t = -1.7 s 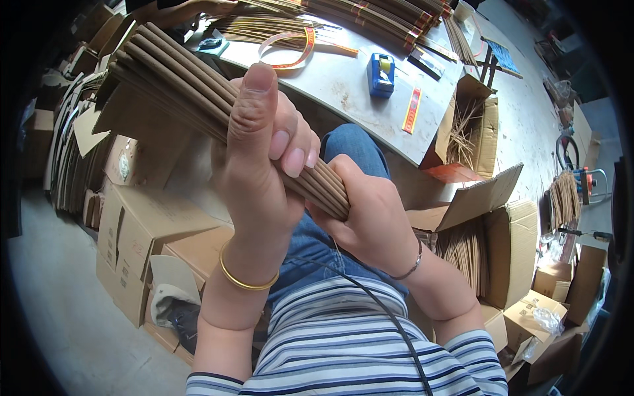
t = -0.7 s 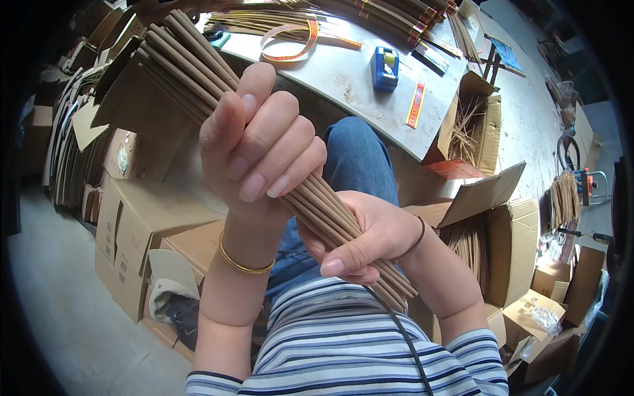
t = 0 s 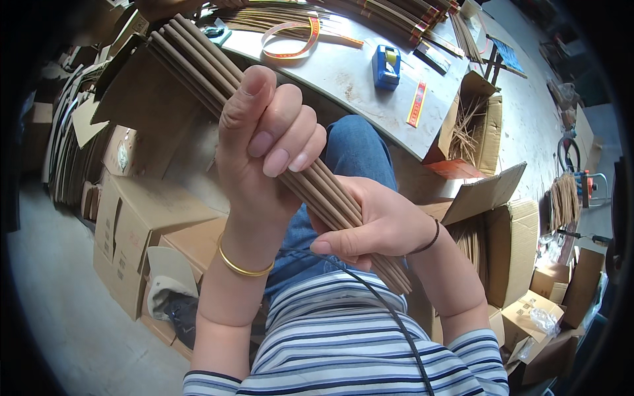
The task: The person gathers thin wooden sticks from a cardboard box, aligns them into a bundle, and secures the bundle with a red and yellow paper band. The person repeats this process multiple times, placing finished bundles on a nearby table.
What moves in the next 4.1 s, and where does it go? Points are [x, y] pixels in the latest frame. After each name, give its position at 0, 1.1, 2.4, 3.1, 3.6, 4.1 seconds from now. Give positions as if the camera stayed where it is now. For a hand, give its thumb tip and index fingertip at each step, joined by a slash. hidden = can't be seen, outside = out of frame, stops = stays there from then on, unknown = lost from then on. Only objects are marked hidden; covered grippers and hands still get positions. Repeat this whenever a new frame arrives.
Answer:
bundle of thin wooden sticks: [285, 158] [336, 173] [305, 145] [260, 54] [348, 9] outside
left hand: [241, 70]/[250, 111] [318, 83]/[312, 107] [281, 95]/[294, 122] outside/[251, 3] [389, 5]/[372, 16] outside
right hand: [315, 254]/[321, 226] [450, 231]/[443, 237] [381, 230]/[385, 210] [292, 140]/[297, 122] [328, 39]/[332, 31] [341, 65]/[349, 79]

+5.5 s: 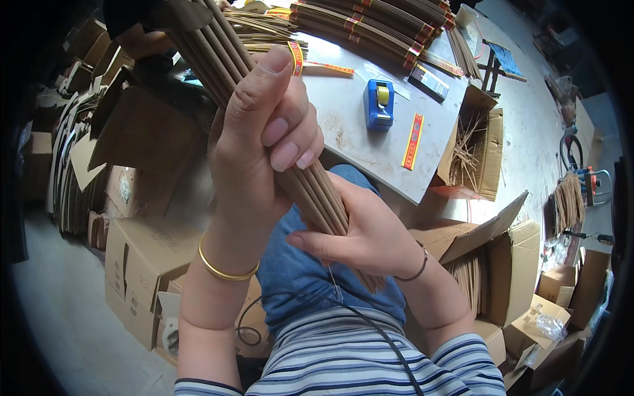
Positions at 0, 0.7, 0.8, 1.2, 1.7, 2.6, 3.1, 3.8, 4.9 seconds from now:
bundle of thin wooden sticks: [287, 158] [264, 157] [266, 160] [262, 167] [257, 169] [245, 189] [273, 165] [325, 49] [329, 38]
left hand: [265, 54]/[270, 93] [241, 66]/[251, 112] [232, 71]/[252, 101] [214, 80]/[230, 125] [213, 84]/[234, 119] [170, 102]/[204, 110] [257, 67]/[274, 102] [424, 26]/[381, 27] [401, 31]/[378, 40]
right hand: [295, 244]/[302, 209] [304, 203]/[318, 184] [301, 209]/[314, 188] [288, 225]/[302, 200] [296, 215]/[308, 195] [288, 236]/[301, 217] [292, 222]/[312, 207] [294, 134]/[299, 111] [310, 100]/[314, 94]

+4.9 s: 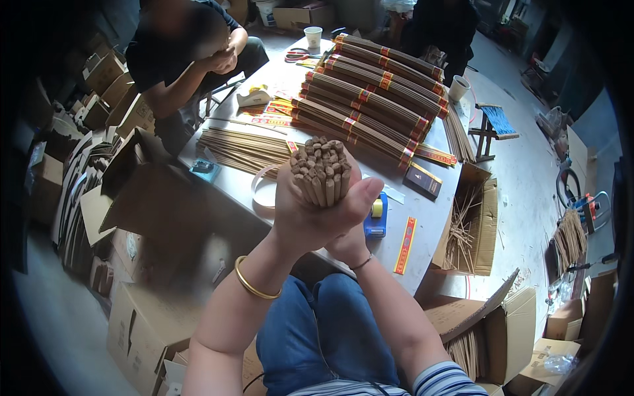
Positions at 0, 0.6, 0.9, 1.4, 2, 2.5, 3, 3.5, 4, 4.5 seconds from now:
bundle of thin wooden sticks: [323, 180] [386, 293] [397, 341] [387, 357] [390, 349] [372, 351] [293, 307] [301, 306] [308, 310] [319, 285]
red and yellow paper band: [405, 246] [405, 246] [405, 246] [405, 246] [405, 246] [405, 246] [405, 246] [409, 243] [393, 262] [356, 315]
left hand: [385, 206]/[364, 210] [366, 359]/[355, 320] outside/[362, 382] outside/[358, 390] [365, 395]/[357, 378] [363, 384]/[349, 367] [298, 338]/[290, 341] [302, 340]/[296, 342] [308, 341]/[303, 339] [328, 314]/[329, 307]
right hand: [308, 227]/[312, 220] [360, 301]/[365, 313] [403, 321]/[402, 338] [405, 328]/[404, 347] [386, 329]/[385, 349] [364, 339]/[367, 352] [405, 249]/[417, 246] [405, 253]/[417, 249] [403, 273]/[408, 268] [356, 328]/[358, 329]

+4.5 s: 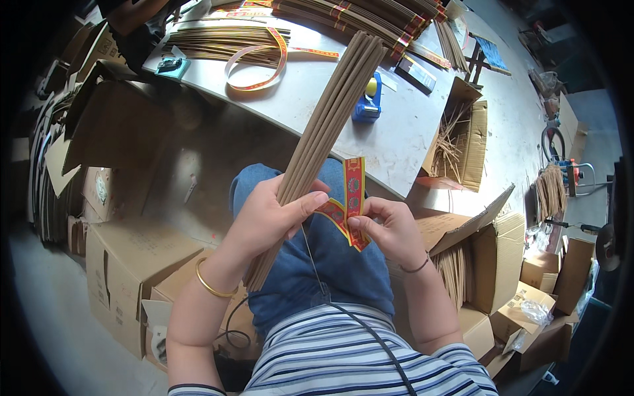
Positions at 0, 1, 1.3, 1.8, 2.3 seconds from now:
bundle of thin wooden sticks: [309, 158] [307, 156] [312, 188] [353, 260] [350, 273]
red and yellow paper band: [335, 213] [345, 215] [343, 250] [360, 305] [338, 309]
red and yellow paper band: [355, 198] [380, 154] stops
left hand: [322, 194]/[321, 189] [325, 199]/[322, 183] [320, 240]/[315, 233] [334, 285]/[319, 267] [330, 293]/[315, 279]
right hand: [352, 220]/[354, 222] [364, 242]/[366, 234] [370, 269]/[369, 262] [353, 299]/[354, 293] [335, 311]/[331, 295]

